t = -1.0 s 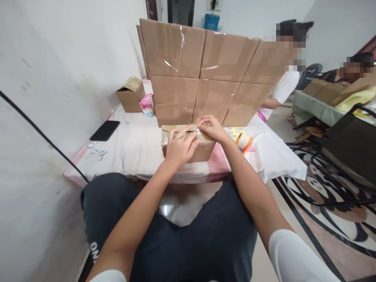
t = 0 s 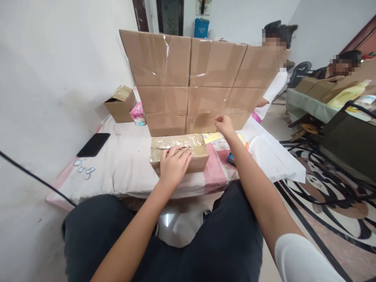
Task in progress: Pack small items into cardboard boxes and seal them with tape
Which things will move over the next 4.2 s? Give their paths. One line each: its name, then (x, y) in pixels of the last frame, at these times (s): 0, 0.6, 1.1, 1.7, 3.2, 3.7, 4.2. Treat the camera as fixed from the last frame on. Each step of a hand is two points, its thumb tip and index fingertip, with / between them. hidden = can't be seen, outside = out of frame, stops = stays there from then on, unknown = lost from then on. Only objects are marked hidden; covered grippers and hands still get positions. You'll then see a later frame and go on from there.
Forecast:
tape-covered cardboard box: (180, 154) (176, 151) (176, 151) (176, 151) (176, 151) (176, 151) (170, 155)
small blue-edged label sticker: hidden (206, 137) (210, 139) (207, 144) (202, 154) (202, 153) (196, 164)
left hand: (190, 156)/(192, 151) (202, 201)/(204, 202) (192, 202)/(193, 206) (194, 204)/(192, 211) (200, 217)/(197, 221) (203, 215)/(201, 219) (192, 177)/(193, 161)
right hand: (215, 124)/(214, 122) (208, 141)/(203, 143) (210, 136)/(209, 136) (209, 146)/(209, 139) (205, 153)/(203, 153) (201, 154)/(202, 154) (195, 164)/(196, 165)

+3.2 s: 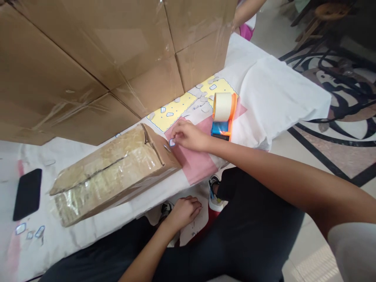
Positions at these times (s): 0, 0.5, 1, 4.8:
tape-covered cardboard box: (115, 174) (115, 174) (102, 193) outside
small blue-edged label sticker: (172, 143) (166, 148) (159, 175) hidden
left hand: (200, 208)/(199, 210) (202, 207)/(202, 208) (162, 196)/(140, 190) (343, 73)/outside
right hand: (176, 140)/(173, 141) (164, 152)/(167, 150) (157, 177)/(160, 177) (324, 71)/(328, 59)

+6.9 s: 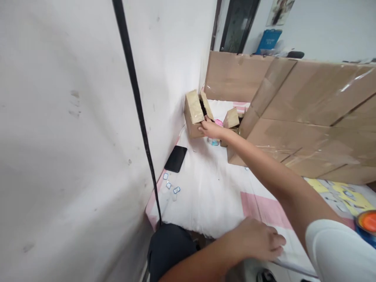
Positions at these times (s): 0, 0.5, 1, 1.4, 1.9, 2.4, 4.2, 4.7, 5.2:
cardboard box with notched flaps: (197, 113) (258, 181) (318, 205) (325, 221) (325, 221) (313, 219) hidden (276, 212) outside
pink wet wipes pack: (216, 133) (216, 133) (216, 133) (216, 133) (216, 133) (216, 133) (194, 138) (203, 133) (284, 165)
small open cardboard box: (231, 124) (231, 124) hidden hidden hidden hidden (202, 117) stops
left hand: (284, 252)/(276, 247) (314, 249)/(314, 235) (278, 213)/(288, 218) (275, 225)/(295, 234) (318, 275)/(304, 232) (252, 192)/(253, 184) (194, 136)/(191, 139) (187, 130)/(191, 134) (247, 129)/(244, 138)
right hand: (200, 129)/(199, 126) (283, 209)/(273, 204) (336, 224)/(314, 216) (344, 234)/(319, 220) (336, 220)/(315, 208) (333, 220)/(319, 209) unknown

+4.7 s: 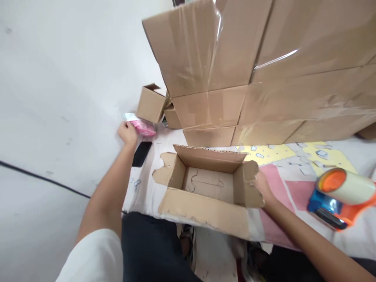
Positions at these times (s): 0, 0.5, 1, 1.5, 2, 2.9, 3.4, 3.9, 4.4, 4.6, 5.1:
cardboard box with notched flaps: (209, 188) outside outside outside outside (174, 197) (173, 195) (174, 191) (176, 181) (177, 182) (185, 197)
pink wet wipes pack: (141, 125) (101, 145) (218, 223) (177, 206) (187, 206) (198, 173) (194, 174) (198, 176) stops
left hand: (129, 125)/(134, 128) (49, 127)/(47, 138) unknown
right hand: (242, 176)/(239, 167) (286, 151)/(287, 147) unknown

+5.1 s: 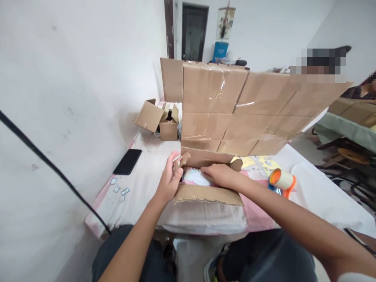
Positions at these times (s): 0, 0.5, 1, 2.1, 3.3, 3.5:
pink wet wipes pack: (197, 178) (214, 177) (214, 177) (214, 177) (214, 177) hidden
left hand: (181, 167)/(177, 152) (189, 171)/(183, 153) (193, 176)/(190, 158) unknown
right hand: (207, 176)/(205, 177) (245, 170)/(236, 164) (248, 188)/(245, 165) (243, 187)/(236, 171) (240, 184)/(236, 168) (240, 183)/(236, 168)

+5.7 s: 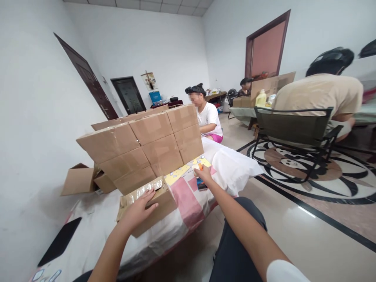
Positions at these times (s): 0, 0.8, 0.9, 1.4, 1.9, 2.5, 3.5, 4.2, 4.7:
orange and blue tape dispenser: (201, 175) (196, 182) (196, 186) (195, 197) (200, 189) (195, 186) (199, 181) (200, 183) (200, 184)
left hand: (158, 203)/(157, 191) (169, 198)/(173, 193) (178, 195)/(181, 187) (194, 187)/(191, 170) (198, 194)/(197, 198) (196, 198)/(195, 208) (196, 203)/(192, 219) stops
right hand: (194, 169)/(198, 169) (192, 177)/(194, 174) (191, 179)/(191, 176) (195, 181)/(187, 179) (205, 177)/(204, 186) (197, 178)/(200, 184) (205, 168)/(201, 173) stops

